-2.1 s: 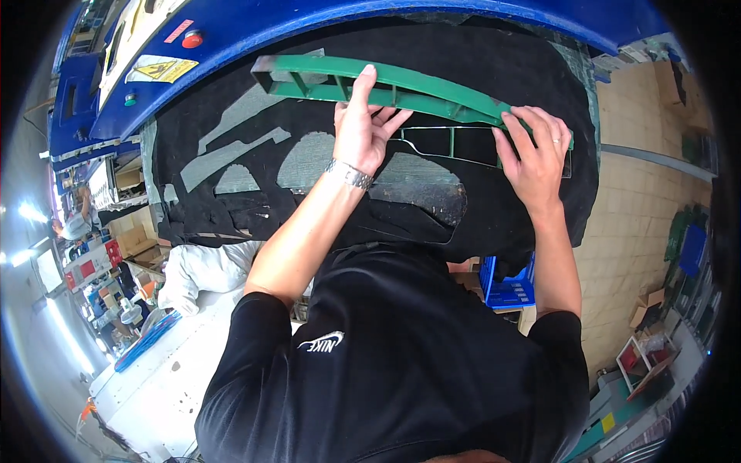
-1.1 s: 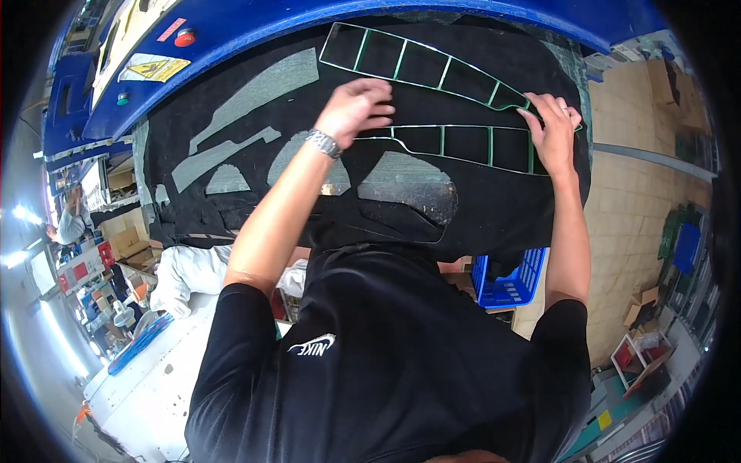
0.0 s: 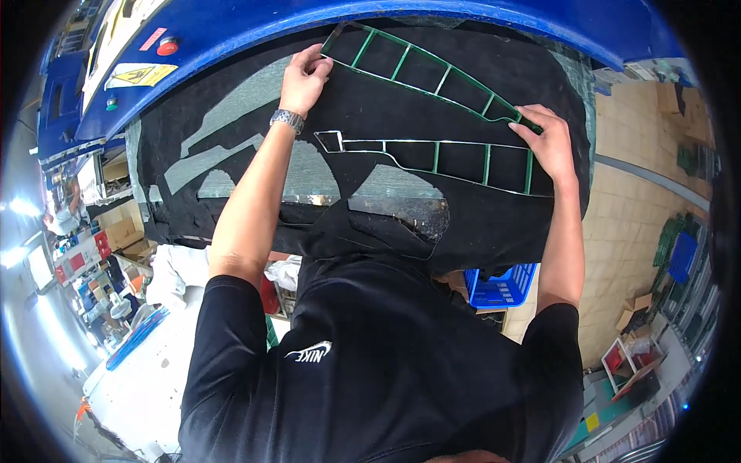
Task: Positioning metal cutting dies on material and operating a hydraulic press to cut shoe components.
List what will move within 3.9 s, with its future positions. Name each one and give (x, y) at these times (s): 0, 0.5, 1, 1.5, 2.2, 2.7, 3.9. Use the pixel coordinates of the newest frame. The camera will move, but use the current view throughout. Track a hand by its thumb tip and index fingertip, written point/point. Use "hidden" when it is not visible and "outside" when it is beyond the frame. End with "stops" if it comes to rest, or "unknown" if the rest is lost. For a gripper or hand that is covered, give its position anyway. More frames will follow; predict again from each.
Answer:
green ladder-shaped cutting die: (434, 78) (440, 80) (442, 84) (442, 83) (494, 49) stops
large black material sheet with cutouts: (365, 162) (365, 162) (365, 162) (365, 162) (361, 105) (362, 108) (330, 86)
left hand: (331, 61)/(323, 48) (333, 61)/(325, 47) (322, 63)/(314, 48) (324, 64)/(315, 48) (322, 197)/(307, 179) (326, 167)/(309, 148) (335, 148)/(309, 123)
right hand: (517, 126)/(518, 109) (549, 141)/(558, 131) (567, 141)/(565, 134) (569, 142)/(565, 137) (451, 58)/(457, 43) outside (398, 151)/(421, 123)

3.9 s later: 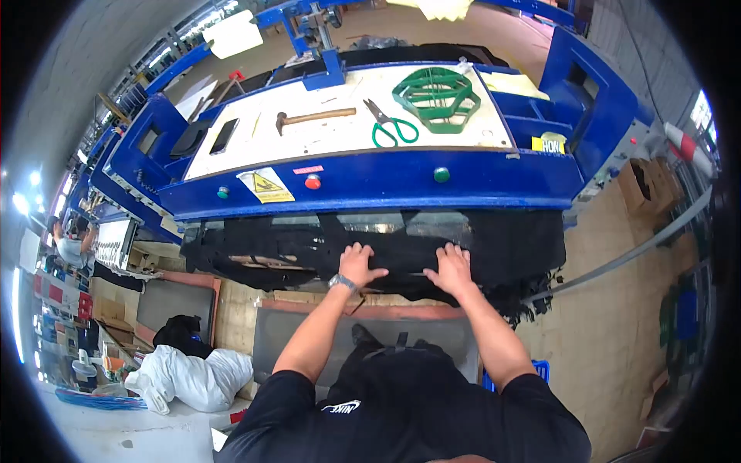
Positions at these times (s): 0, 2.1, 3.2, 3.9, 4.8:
green ladder-shaped cutting die: (478, 218) (478, 218) (478, 218) (456, 234) (456, 256)
large black material sheet with cutouts: (376, 243) (377, 312) stops
long black cut piece: hidden (349, 281) (302, 286) stops
left hand: (385, 273)/(370, 255) (348, 294)/(352, 277) (304, 368)/(303, 372) (373, 257)/(374, 251) (383, 222)/(382, 218)
right hand: (427, 273)/(440, 256) (390, 276)/(389, 277) (352, 223)/(359, 217) (464, 245)/(466, 220) (490, 265)/(486, 235)

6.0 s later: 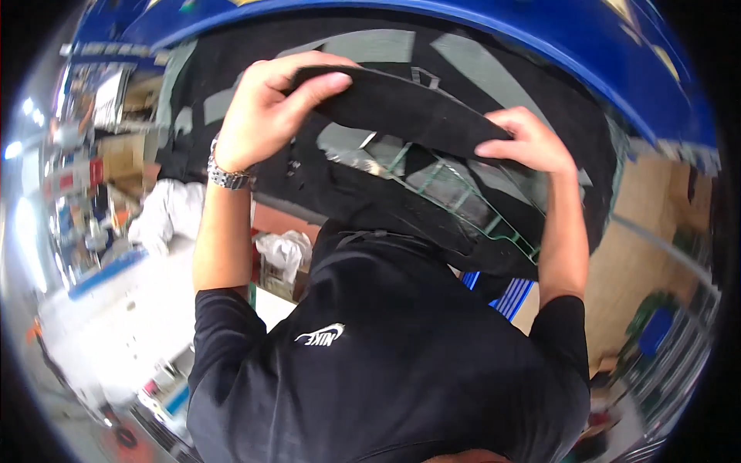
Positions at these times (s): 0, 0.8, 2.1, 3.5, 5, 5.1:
long black cut piece: (283, 130) (283, 130) (239, 108) (197, 150) (194, 157) (193, 158)
long black cut piece: (399, 110) (313, 147) (279, 95) (237, 123) (219, 136) (217, 137)
left hand: (342, 85)/(349, 74) (273, 207)/(278, 203) (254, 97)/(251, 88) (191, 138)/(212, 147) (184, 168)/(197, 150) (185, 165)/(199, 150)
right hand: (477, 151)/(475, 143) (339, 44)/(338, 38) (252, 76)/(257, 71) (190, 127)/(196, 133) (168, 144)/(166, 131) (164, 148)/(159, 132)

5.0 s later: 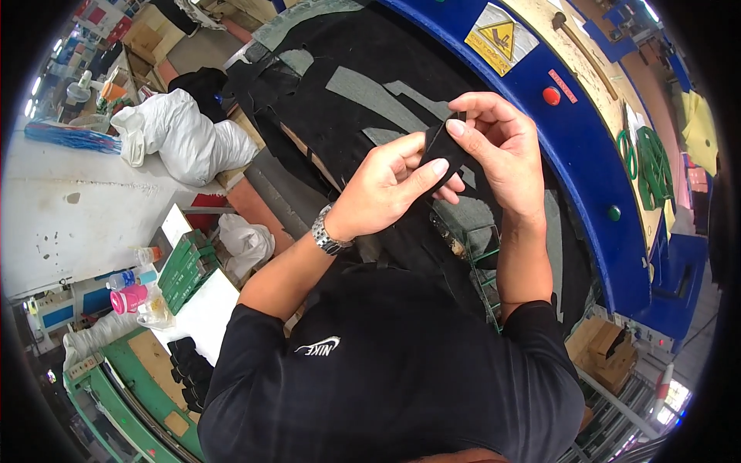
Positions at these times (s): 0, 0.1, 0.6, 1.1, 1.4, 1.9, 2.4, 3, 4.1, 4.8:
long black cut piece: (440, 156) (437, 156) (416, 163) (329, 215) (247, 282) (217, 362) (247, 376) (256, 376) stops
long black cut piece: (442, 150) (439, 150) (416, 157) (327, 209) (247, 282) (217, 362) (247, 376) (256, 376) stops
small rounded black cut piece: hidden hidden (243, 331) (243, 331) (243, 331) (243, 331) (243, 331) (243, 331) (234, 358) (216, 362)
left hand: (444, 164)/(454, 158) (446, 162)/(455, 159) (425, 168)/(438, 160) (352, 193)/(363, 181) (296, 279)/(295, 258) (269, 336)/(272, 326) (292, 347)/(295, 338) (311, 336)/(316, 330) (272, 339)/(273, 337) (287, 353)/(290, 361)
right hand: (450, 125)/(449, 108) (445, 124)/(445, 100) (402, 117)/(397, 96) (315, 184)/(318, 174) (209, 254)/(195, 240) (178, 372)/(174, 370) (209, 394)/(207, 386) (228, 322)/(222, 316) (228, 335)/(226, 337) (216, 338)/(210, 333)

